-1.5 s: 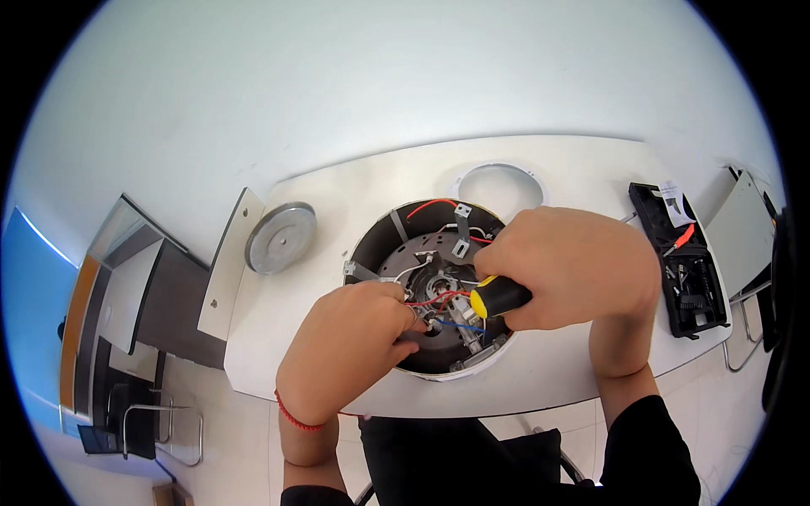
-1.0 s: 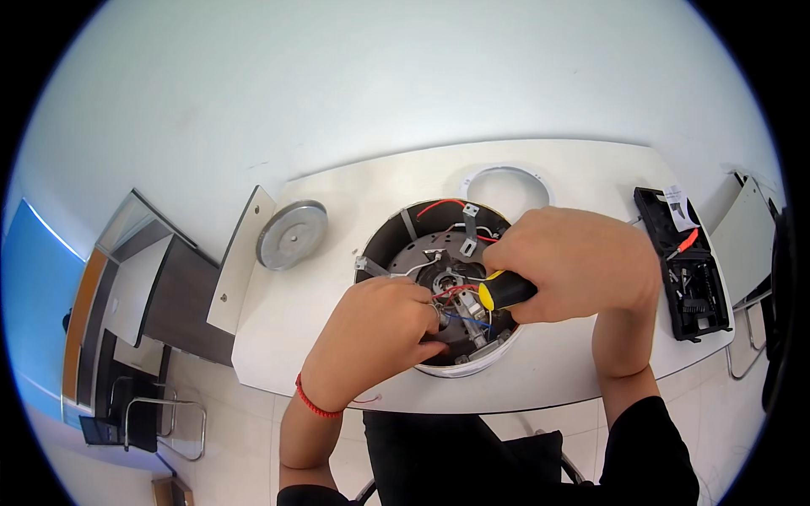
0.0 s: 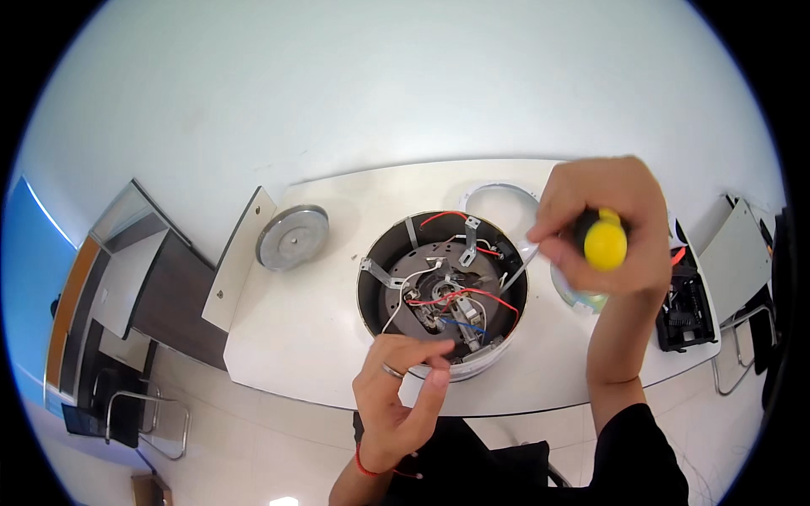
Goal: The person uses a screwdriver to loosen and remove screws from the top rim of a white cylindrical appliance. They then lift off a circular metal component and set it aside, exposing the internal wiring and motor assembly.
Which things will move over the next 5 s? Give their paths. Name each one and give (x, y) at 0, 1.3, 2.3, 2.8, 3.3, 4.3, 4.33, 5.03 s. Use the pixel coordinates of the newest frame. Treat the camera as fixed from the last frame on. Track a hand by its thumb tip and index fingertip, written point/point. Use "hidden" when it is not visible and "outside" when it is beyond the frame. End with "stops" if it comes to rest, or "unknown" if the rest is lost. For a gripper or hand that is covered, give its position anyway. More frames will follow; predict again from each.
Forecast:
white cylindrical rice cooker body: (442, 295) (455, 292) (450, 290) (431, 298) (430, 300) (423, 300) stops
black and yellow screwdriver: (590, 239) (498, 234) (497, 237) (486, 261) (501, 242) (494, 231) stops
left hand: (445, 372)/(441, 347) (394, 308)/(363, 295) (381, 311)/(360, 278) (348, 299)/(334, 271) (395, 350)/(404, 337) (395, 356)/(393, 340) (395, 356)/(393, 339) (345, 313)/(333, 321)
right hand: (549, 266)/(548, 244) (489, 273)/(457, 184) (480, 272)/(464, 192) (480, 286)/(476, 221) (493, 252)/(492, 224) (503, 259)/(504, 256) stops

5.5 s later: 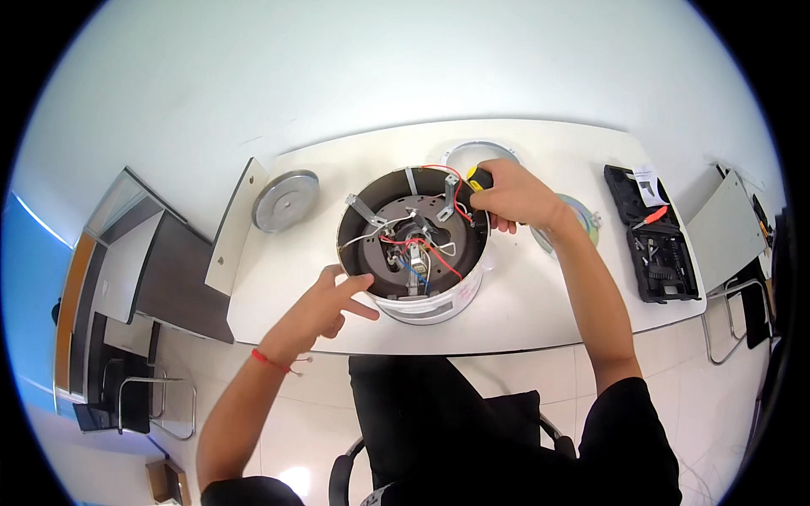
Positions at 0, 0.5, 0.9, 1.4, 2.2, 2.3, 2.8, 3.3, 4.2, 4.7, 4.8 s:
black and yellow screwdriver: (485, 180) (524, 252) (523, 249) (520, 254) stops
left hand: (366, 278)/(357, 287) (360, 281)/(363, 280) (361, 279)/(362, 278) (362, 280)/(359, 278) (356, 280)/(359, 280) (356, 279)/(360, 279) (352, 279)/(358, 277) (340, 285)/(345, 283) (339, 305)/(341, 295) (345, 299)/(345, 289) (346, 297)/(345, 290)
right hand: (476, 203)/(479, 205) (538, 262)/(517, 242) (530, 271)/(513, 257) (521, 276)/(505, 265) (516, 304)/(518, 262) (503, 310)/(511, 265) (496, 298)/(486, 278) (489, 280)/(460, 263) (489, 279)/(460, 263) (485, 284)/(464, 266) (484, 284)/(467, 265)

